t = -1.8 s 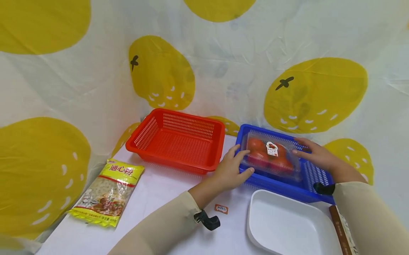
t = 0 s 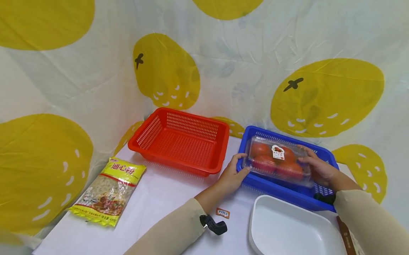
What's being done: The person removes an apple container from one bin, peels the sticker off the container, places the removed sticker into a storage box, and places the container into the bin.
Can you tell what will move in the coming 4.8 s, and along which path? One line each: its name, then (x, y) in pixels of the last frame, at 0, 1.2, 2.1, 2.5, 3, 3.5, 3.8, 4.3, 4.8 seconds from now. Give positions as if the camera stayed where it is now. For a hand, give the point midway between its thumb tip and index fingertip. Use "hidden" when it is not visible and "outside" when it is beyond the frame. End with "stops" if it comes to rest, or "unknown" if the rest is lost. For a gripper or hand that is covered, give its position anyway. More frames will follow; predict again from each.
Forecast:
clear plastic container of red fruit: (278, 159) (301, 150) (285, 188) (261, 200) (219, 208) (182, 216) (172, 219) stops
white fruit label sticker: (278, 152) (303, 140) (288, 179) (266, 191) (224, 202) (185, 211) (175, 215) stops
left hand: (253, 161) (253, 159) (258, 144) (241, 155) (206, 162) (175, 177) (164, 182) (160, 188) (162, 191)
right hand: (304, 151) (334, 142) (328, 178) (304, 191) (261, 200) (223, 208) (211, 212) (208, 209) (182, 209)

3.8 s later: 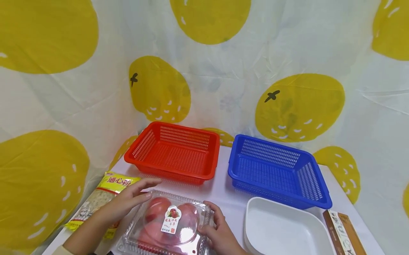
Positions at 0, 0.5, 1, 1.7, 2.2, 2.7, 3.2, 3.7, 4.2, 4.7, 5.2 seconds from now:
white fruit label sticker: (171, 220) (169, 221) (169, 221) (169, 223) (169, 223) (193, 215) (235, 216) (267, 217) (280, 237) (275, 239) (274, 239)
left hand: (160, 189) (157, 196) (159, 199) (160, 200) stops
right hand: (206, 216) (202, 213) (178, 213) (172, 214) (174, 211) (196, 201) (238, 203) (270, 206) (282, 225) (283, 233) (282, 237)

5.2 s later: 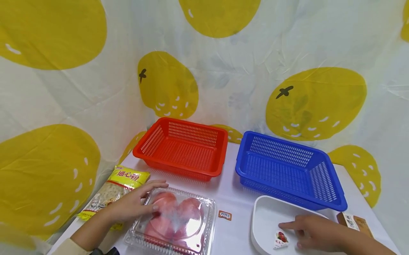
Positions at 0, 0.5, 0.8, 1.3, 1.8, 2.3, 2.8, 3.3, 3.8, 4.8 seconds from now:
clear plastic container of red fruit: (173, 220) (173, 220) (173, 220) (173, 220) (173, 220) (172, 221) (172, 220) (181, 207) (193, 155) (183, 141)
left hand: (167, 197) (152, 166) (145, 150) (142, 145) (146, 147) stops
right hand: (290, 239) (271, 225) (243, 218) (215, 206) (207, 207) (205, 209) (204, 205) (213, 188) (226, 141) (204, 127)

